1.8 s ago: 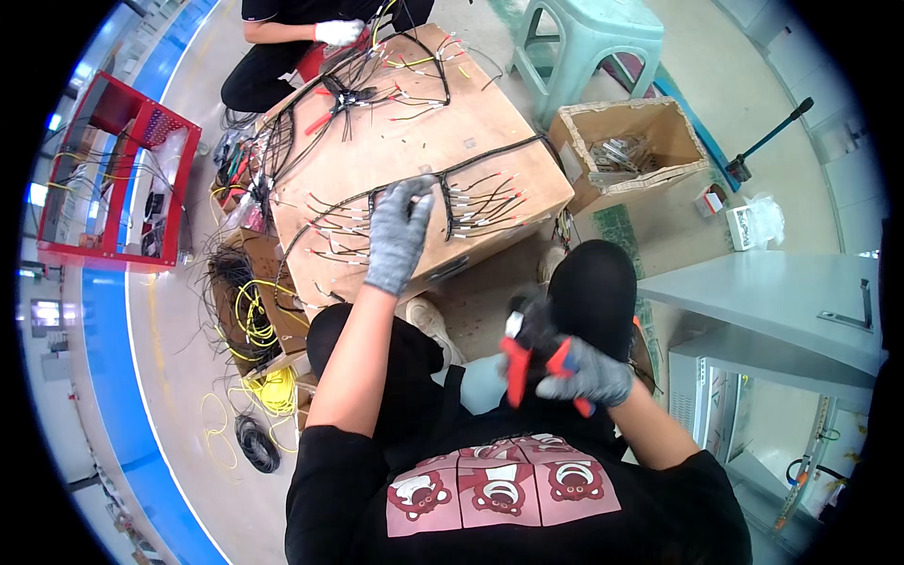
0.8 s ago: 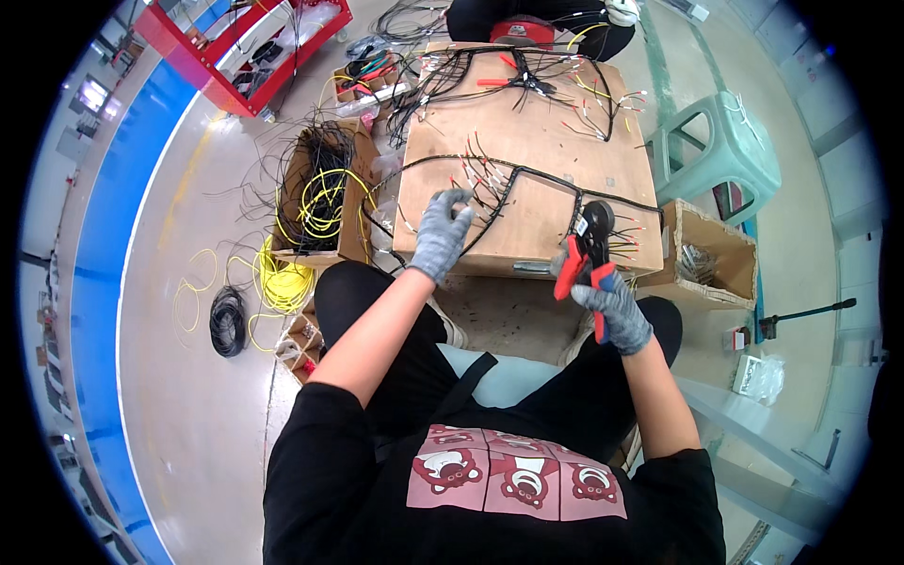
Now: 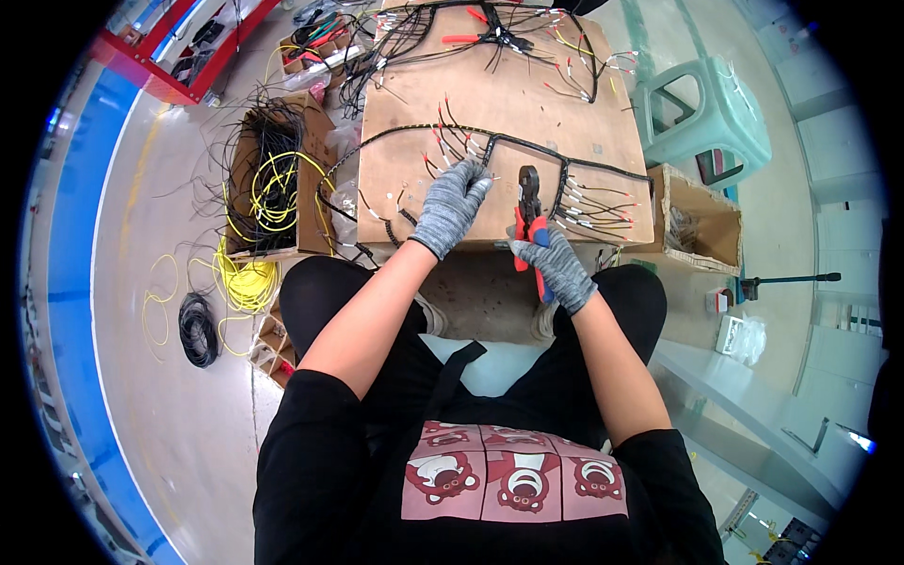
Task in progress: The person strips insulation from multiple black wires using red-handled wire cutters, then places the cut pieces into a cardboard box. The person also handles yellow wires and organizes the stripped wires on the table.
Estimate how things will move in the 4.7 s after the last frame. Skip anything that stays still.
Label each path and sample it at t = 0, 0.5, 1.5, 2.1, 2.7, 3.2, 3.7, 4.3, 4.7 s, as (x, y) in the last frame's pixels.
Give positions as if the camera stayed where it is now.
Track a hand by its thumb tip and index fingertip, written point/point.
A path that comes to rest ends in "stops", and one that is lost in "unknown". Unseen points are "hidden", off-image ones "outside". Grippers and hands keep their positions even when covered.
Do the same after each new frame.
red and blue handled crimping pliers: (530, 222) (523, 222) (524, 224) (536, 220) (536, 218) (553, 227) (539, 250) stops
left hand: (486, 179)/(480, 176) (499, 187)/(489, 183) (501, 188)/(492, 185) (447, 179)/(443, 172) (463, 174)/(458, 173) (502, 192)/(494, 181) (519, 203)/(513, 194) (515, 215)/(507, 211) (518, 213)/(512, 205)
right hand: (513, 246)/(516, 229) (507, 246)/(511, 232) (512, 245)/(524, 231) (522, 240)/(526, 220) (525, 243)/(524, 219) (538, 252)/(543, 231) (528, 274)/(532, 258) stops

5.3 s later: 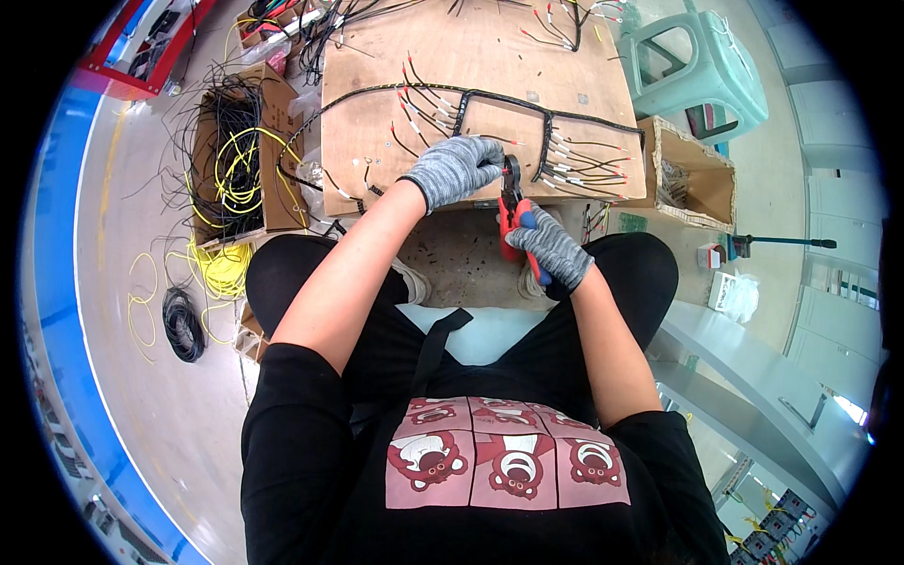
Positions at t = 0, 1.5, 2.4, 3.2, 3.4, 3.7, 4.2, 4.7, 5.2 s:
red and blue handled crimping pliers: (516, 210) (517, 205) (529, 194) (525, 190) (522, 190) (517, 190) (519, 187) (523, 178) (544, 174)
left hand: (499, 172)/(492, 161) (498, 162)/(490, 154) (501, 146)/(506, 135) (505, 145)/(501, 140) (505, 145)/(500, 140) (504, 145)/(496, 139) (508, 145)/(499, 136) (505, 142)/(496, 135) (431, 111)/(436, 100)
right hand: (509, 236)/(512, 220) (501, 225)/(507, 217) (509, 216)/(517, 208) (506, 213)/(514, 201) (503, 212)/(513, 199) (502, 213)/(512, 198) (507, 213)/(516, 196) (505, 198)/(518, 191) (530, 192)/(534, 180)

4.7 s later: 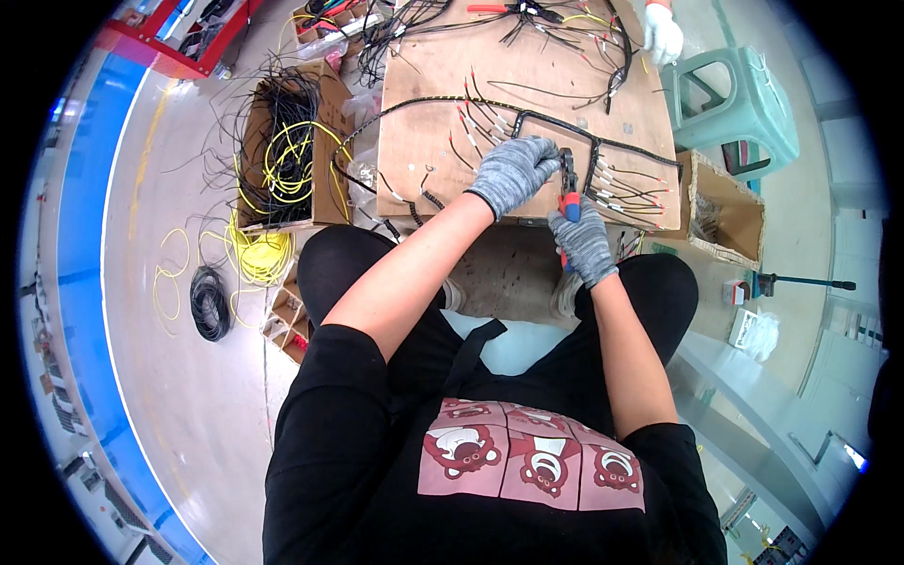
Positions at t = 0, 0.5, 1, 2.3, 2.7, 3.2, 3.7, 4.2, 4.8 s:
red and blue handled crimping pliers: (569, 201) (590, 198) (620, 134) (627, 154) (613, 157) (577, 163) (574, 168) stops
left hand: (556, 164)/(548, 157) (494, 127)/(498, 117) (420, 91)/(423, 85) (472, 134)/(459, 113) (505, 115)/(501, 108) (541, 128)/(534, 127) (550, 131)/(541, 125) stops
right hand: (550, 217)/(563, 212) (576, 215)/(580, 203) (613, 150)/(611, 136) (619, 174)/(606, 143) (602, 175)/(597, 156) (571, 183)/(574, 168) (568, 192)/(569, 174) stops

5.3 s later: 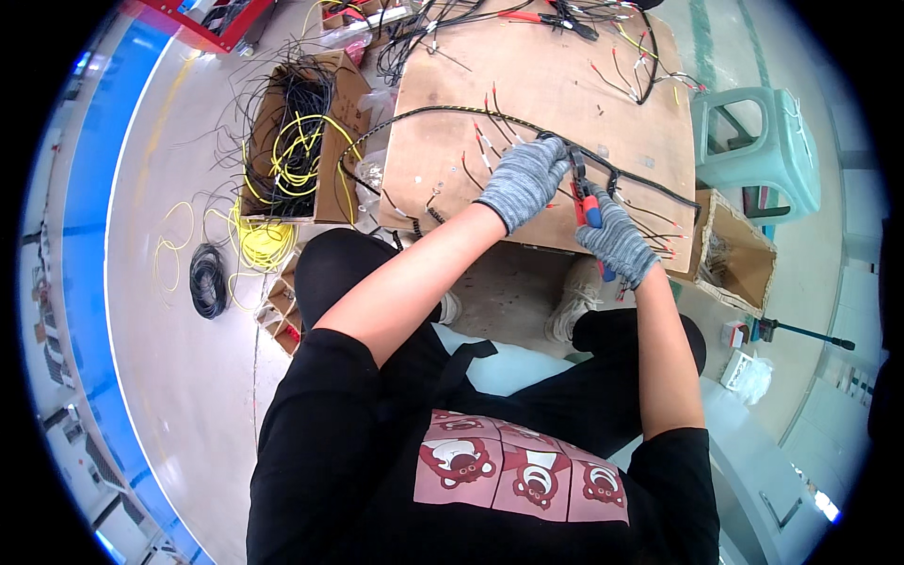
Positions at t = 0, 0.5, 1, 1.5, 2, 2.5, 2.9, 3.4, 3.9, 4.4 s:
red and blue handled crimping pliers: (585, 205) (586, 203) (632, 220) (561, 307) (545, 295) (549, 278) (548, 276) (551, 270) (548, 269) (572, 267)
left hand: (569, 162)/(559, 155) (565, 159)/(557, 152) (469, 124)/(464, 106) (471, 180)/(445, 152) (494, 207)/(491, 198) (533, 235)/(536, 225) (539, 237)/(539, 225) (540, 235)/(539, 222) (541, 232)/(536, 223) (526, 219)/(525, 210)
right hand: (583, 231)/(588, 189) (578, 213)/(591, 193) (607, 243)/(617, 215) (557, 346)/(540, 285) (532, 327)/(531, 280) (533, 304)/(538, 267) (531, 301)/(537, 267) (534, 294)/(544, 268) (533, 291)/(543, 266) (554, 281)/(555, 255)

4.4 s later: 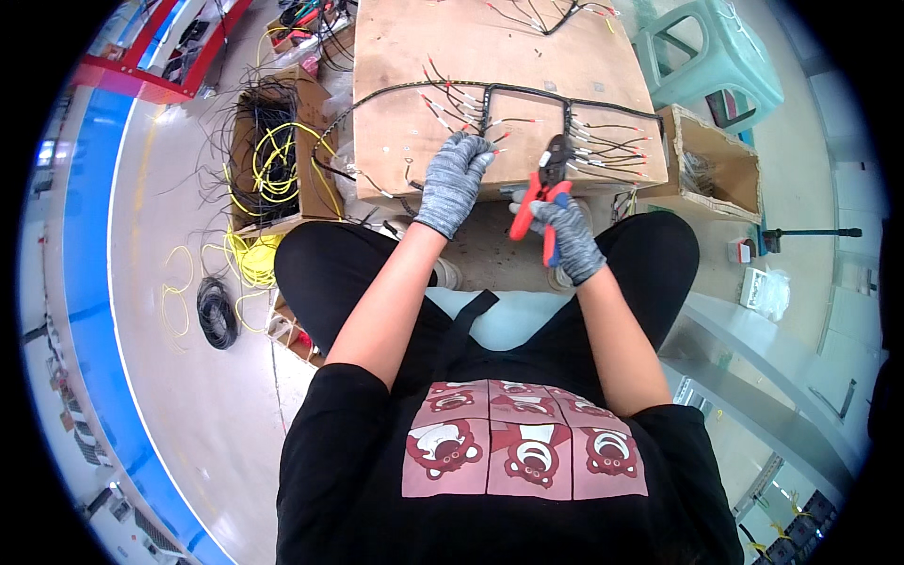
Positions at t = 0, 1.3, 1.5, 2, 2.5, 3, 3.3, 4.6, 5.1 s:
red and blue handled crimping pliers: (547, 192) (531, 186) (530, 183) (542, 183) (542, 186) (541, 188) stops
left hand: (490, 156)/(487, 149) (489, 129)/(488, 126) (507, 136)/(504, 132) (521, 149)/(513, 141) stops

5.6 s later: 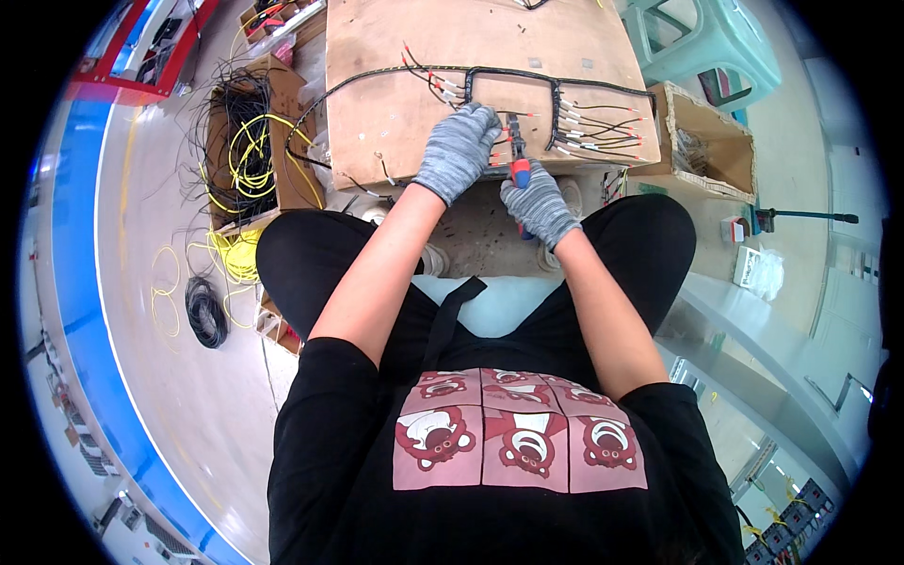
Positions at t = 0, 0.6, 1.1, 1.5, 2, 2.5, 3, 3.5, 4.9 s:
red and blue handled crimping pliers: (520, 169) (550, 174) (546, 209) (553, 197) (539, 186) (520, 165) (529, 153) (525, 159) (535, 155)
left hand: (495, 128)/(489, 123) (460, 121)/(462, 114) (446, 126)/(443, 118) (413, 109)/(405, 102) (452, 110)/(444, 103) (484, 111)/(481, 106) (503, 119)/(498, 117) (505, 118)/(494, 110) (485, 110)/(482, 102)
right hand: (505, 182)/(516, 177) (532, 195)/(530, 170) (528, 240)/(527, 193) (537, 224)/(531, 182) (524, 211)/(521, 178) (509, 192)/(512, 163) (515, 181)/(517, 159) (516, 186)/(523, 164) (517, 168)/(523, 145)

